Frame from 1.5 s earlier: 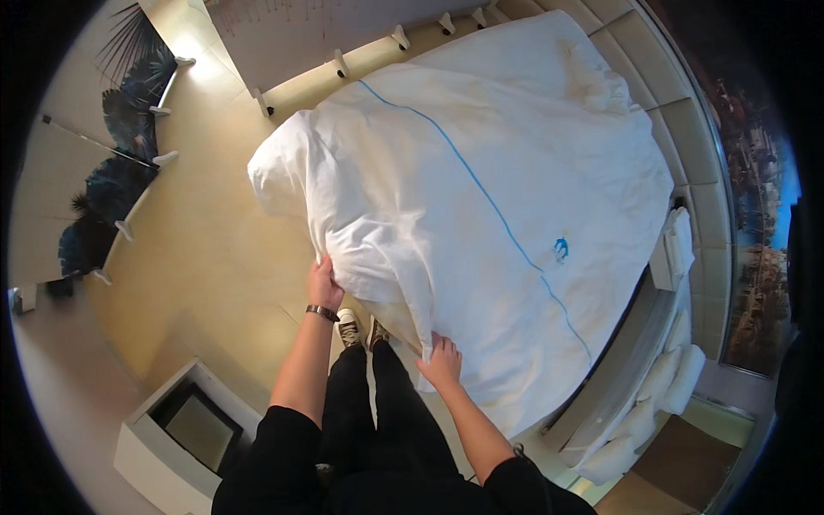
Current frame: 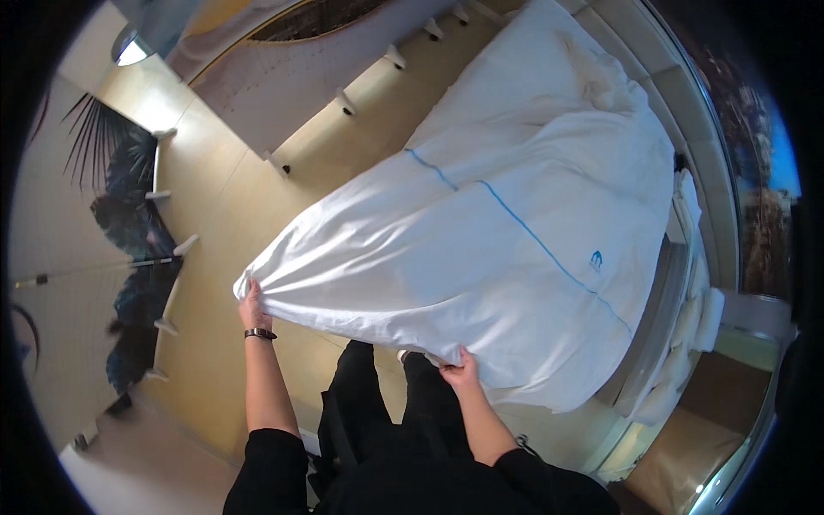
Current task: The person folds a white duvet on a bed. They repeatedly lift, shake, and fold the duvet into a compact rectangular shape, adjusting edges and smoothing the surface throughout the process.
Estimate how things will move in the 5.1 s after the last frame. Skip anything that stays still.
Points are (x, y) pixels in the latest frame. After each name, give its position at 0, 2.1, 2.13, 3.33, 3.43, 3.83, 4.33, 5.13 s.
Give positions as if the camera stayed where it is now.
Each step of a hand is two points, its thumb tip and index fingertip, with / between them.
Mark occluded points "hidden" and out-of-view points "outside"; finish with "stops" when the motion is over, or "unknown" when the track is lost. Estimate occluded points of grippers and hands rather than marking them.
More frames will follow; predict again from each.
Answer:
white duvet with blue stripe: (502, 251) (508, 272) (506, 271) (503, 216) (503, 216) (499, 234) (516, 240) (570, 267)
left hand: (257, 280)/(259, 277) (320, 282)/(331, 283) (317, 281)/(329, 283) (341, 254)/(342, 245) (333, 254)/(333, 242) (280, 286)/(275, 264) (262, 245)/(260, 239) (336, 284)/(339, 294)
right hand: (465, 344)/(457, 339) (437, 347)/(428, 336) (436, 344)/(427, 333) (376, 304)/(373, 301) (378, 296)/(376, 288) (353, 295)/(350, 284) (329, 294)/(324, 284) (325, 328)/(312, 313)

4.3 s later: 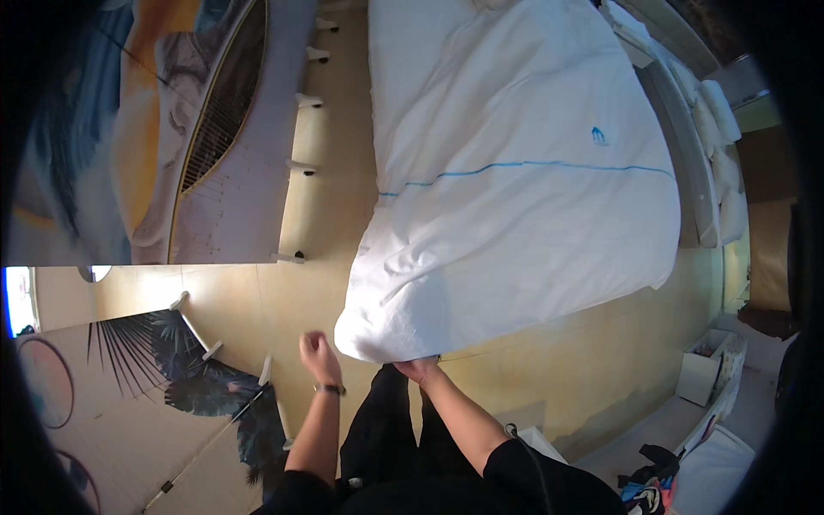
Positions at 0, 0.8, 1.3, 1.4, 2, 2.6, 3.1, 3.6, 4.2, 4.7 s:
white duvet with blue stripe: (521, 174) (582, 164) (593, 156) (588, 154) (540, 86) (553, 63) (556, 53) (547, 38) (533, 16) (543, 25)
left hand: (326, 336)/(320, 333) (407, 326)/(415, 329) (429, 378)/(420, 362) (426, 370)/(422, 348) (462, 161)/(482, 181) (474, 138)/(473, 145) (450, 115)/(455, 129) (510, 68)/(511, 84) (450, 17)/(451, 27) (443, 20)/(452, 29)
right hand: (407, 333)/(397, 327) (424, 366)/(405, 362) (420, 294)/(451, 284) (424, 286)/(445, 276) (442, 303)/(446, 272) (478, 195)/(471, 202) (488, 122)/(484, 126) (487, 133)/(487, 136) (448, 43)/(458, 46) (448, 36)/(452, 37)

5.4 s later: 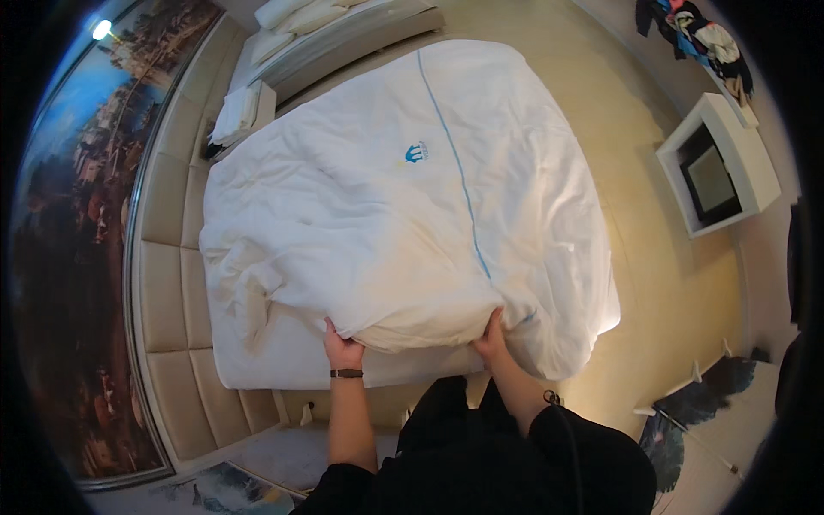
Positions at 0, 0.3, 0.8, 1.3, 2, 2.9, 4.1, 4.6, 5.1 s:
white duvet with blue stripe: (406, 212) (392, 213) (392, 235) (397, 246) (432, 251) (397, 234) (328, 241) (315, 241) (339, 241)
left hand: (325, 315)/(340, 303) (342, 327)/(356, 319) (362, 385)/(360, 384) (455, 371)/(451, 364) (472, 352)/(470, 345) (422, 365)/(424, 357) (373, 344)/(403, 343) (340, 293)/(355, 284) (343, 308)/(360, 300)
right hand: (503, 307)/(478, 302) (539, 290)/(541, 282) (515, 372)/(519, 361) (503, 377)/(516, 352) (505, 361)/(501, 349) (492, 377)/(493, 363) (510, 347)/(499, 340) (521, 357)/(512, 351) (538, 360)/(532, 356)

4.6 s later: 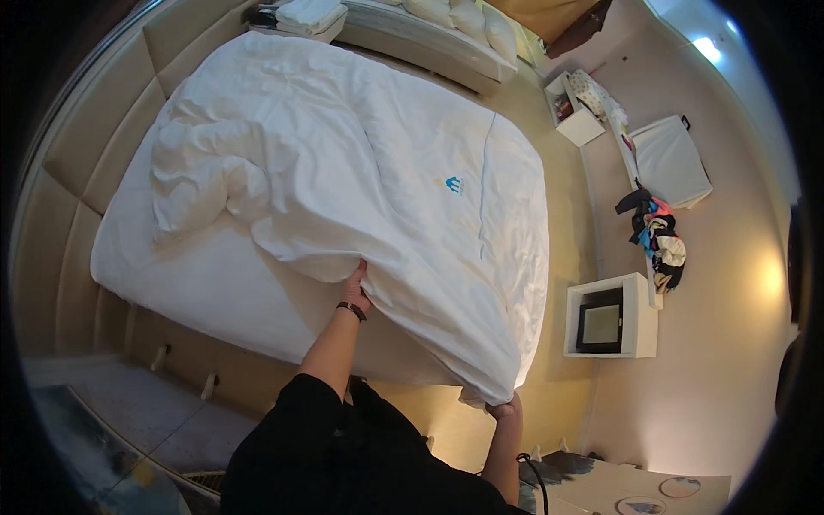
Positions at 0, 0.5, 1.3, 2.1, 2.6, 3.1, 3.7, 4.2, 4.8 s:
white duvet with blue stripe: (367, 193) (385, 210) (362, 191) (308, 161) (299, 160) (293, 161) (295, 166) (285, 168) (274, 172)
left hand: (360, 258)/(371, 257) (362, 274)/(371, 276) (348, 297)/(354, 298) (309, 248)/(319, 249) (284, 272)/(292, 280) (274, 248)/(292, 245) (268, 244)/(284, 250) (222, 281)/(239, 275) (236, 298)/(249, 298)
right hand: (503, 376)/(493, 371) (495, 386)/(486, 383) (362, 298)/(368, 292) (385, 294)/(383, 287) (318, 252)/(314, 254) (315, 249)/(315, 251) (321, 225)/(336, 213) (280, 289)/(280, 289) (265, 310)/(261, 299)

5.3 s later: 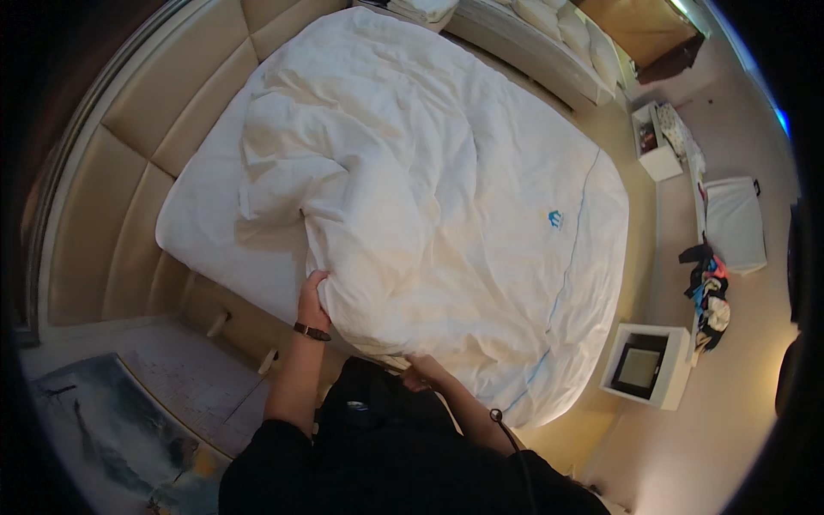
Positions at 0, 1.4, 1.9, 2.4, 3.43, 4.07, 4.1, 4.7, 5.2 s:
white duvet with blue stripe: (431, 206) (436, 215) (370, 180) (302, 177) (318, 149) (248, 124) (249, 126) (241, 135) (316, 166)
left hand: (324, 270)/(335, 263) (354, 347)/(359, 329) (295, 254)/(320, 255) (234, 257)/(247, 253) (171, 258)/(171, 233) (158, 260)/(165, 243) (158, 264)/(166, 247) (110, 247)/(108, 234) (172, 252)/(157, 233)
right hand: (401, 358)/(402, 369) (357, 313)/(375, 290) (383, 321)/(373, 307) (252, 276)/(265, 224) (208, 216)/(205, 220) (182, 211)/(205, 214) (183, 200)/(207, 205) (145, 163)/(146, 172) (240, 272)/(244, 271)

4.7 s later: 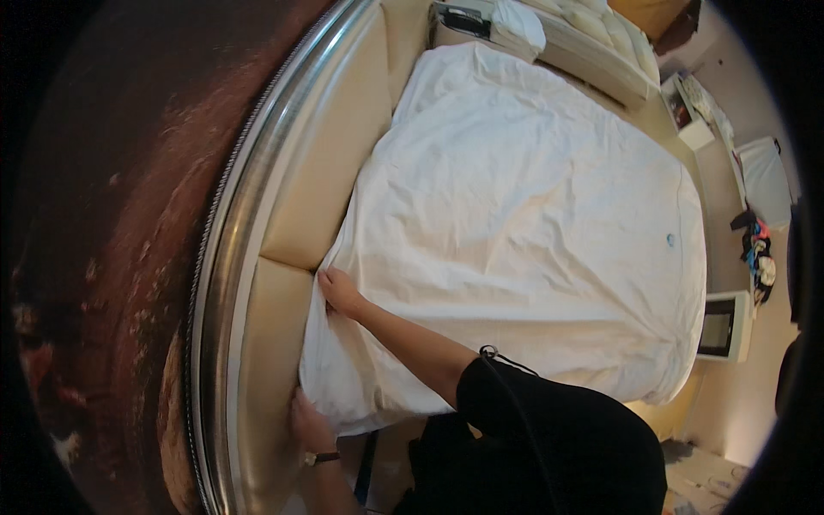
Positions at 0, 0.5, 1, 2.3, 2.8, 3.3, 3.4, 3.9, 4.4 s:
white duvet with blue stripe: (502, 238) (526, 243) (552, 262) (645, 308) (681, 324) (697, 348) (696, 349) (714, 337) (700, 318)
left hand: (310, 403)/(297, 387) (373, 366)/(346, 351) (347, 346)/(342, 355) (570, 419)/(587, 390) (613, 419)/(615, 415) (655, 426)/(665, 408) (656, 421)/(663, 411) (689, 423)/(708, 404) (688, 416)/(689, 412)
right hand: (320, 276)/(323, 286) (463, 362)/(462, 359) (542, 404)/(533, 410) (605, 415)/(600, 408) (632, 411)/(628, 400) (655, 419)/(657, 412) (654, 420)/(653, 410) (689, 409)/(691, 405) (680, 413)/(676, 408)

